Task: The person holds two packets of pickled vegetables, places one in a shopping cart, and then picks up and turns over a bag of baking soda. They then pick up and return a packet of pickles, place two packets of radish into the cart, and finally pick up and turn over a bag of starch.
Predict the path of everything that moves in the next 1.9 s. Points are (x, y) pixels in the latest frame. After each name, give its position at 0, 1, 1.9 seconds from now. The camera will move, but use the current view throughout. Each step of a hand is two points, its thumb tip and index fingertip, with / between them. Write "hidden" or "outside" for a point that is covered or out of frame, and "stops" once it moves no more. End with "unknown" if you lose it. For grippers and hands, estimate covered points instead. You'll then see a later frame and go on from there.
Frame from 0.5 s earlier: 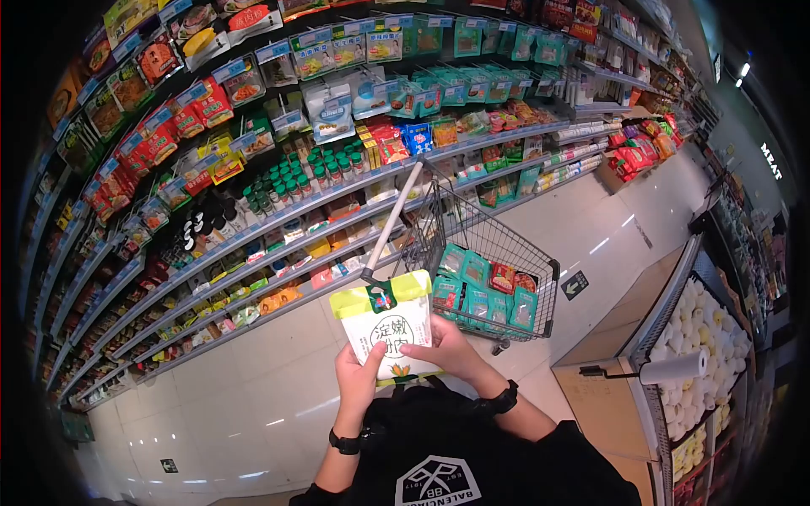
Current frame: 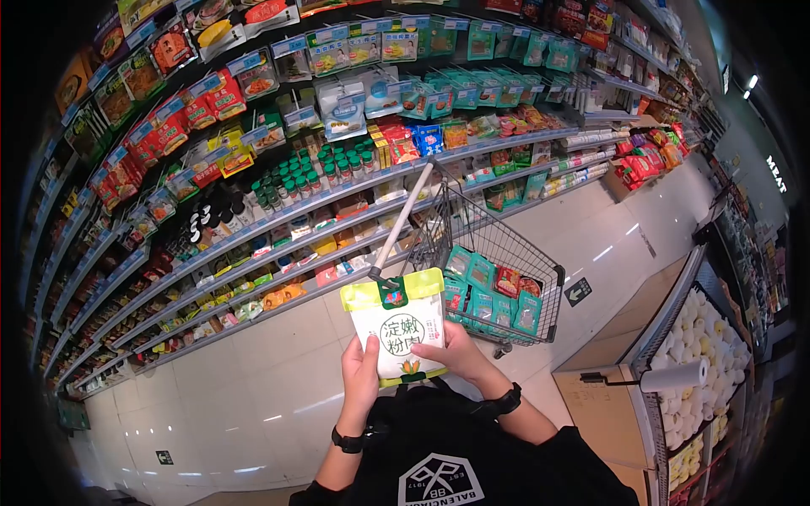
white and lime-green starch bag: (399, 329) (392, 306) (312, 301)
left hand: (373, 337)/(381, 326) (379, 346)/(354, 323) (297, 316)/(310, 310)
right hand: (413, 348)/(409, 330) (406, 335)/(405, 326) (319, 294)/(320, 274)

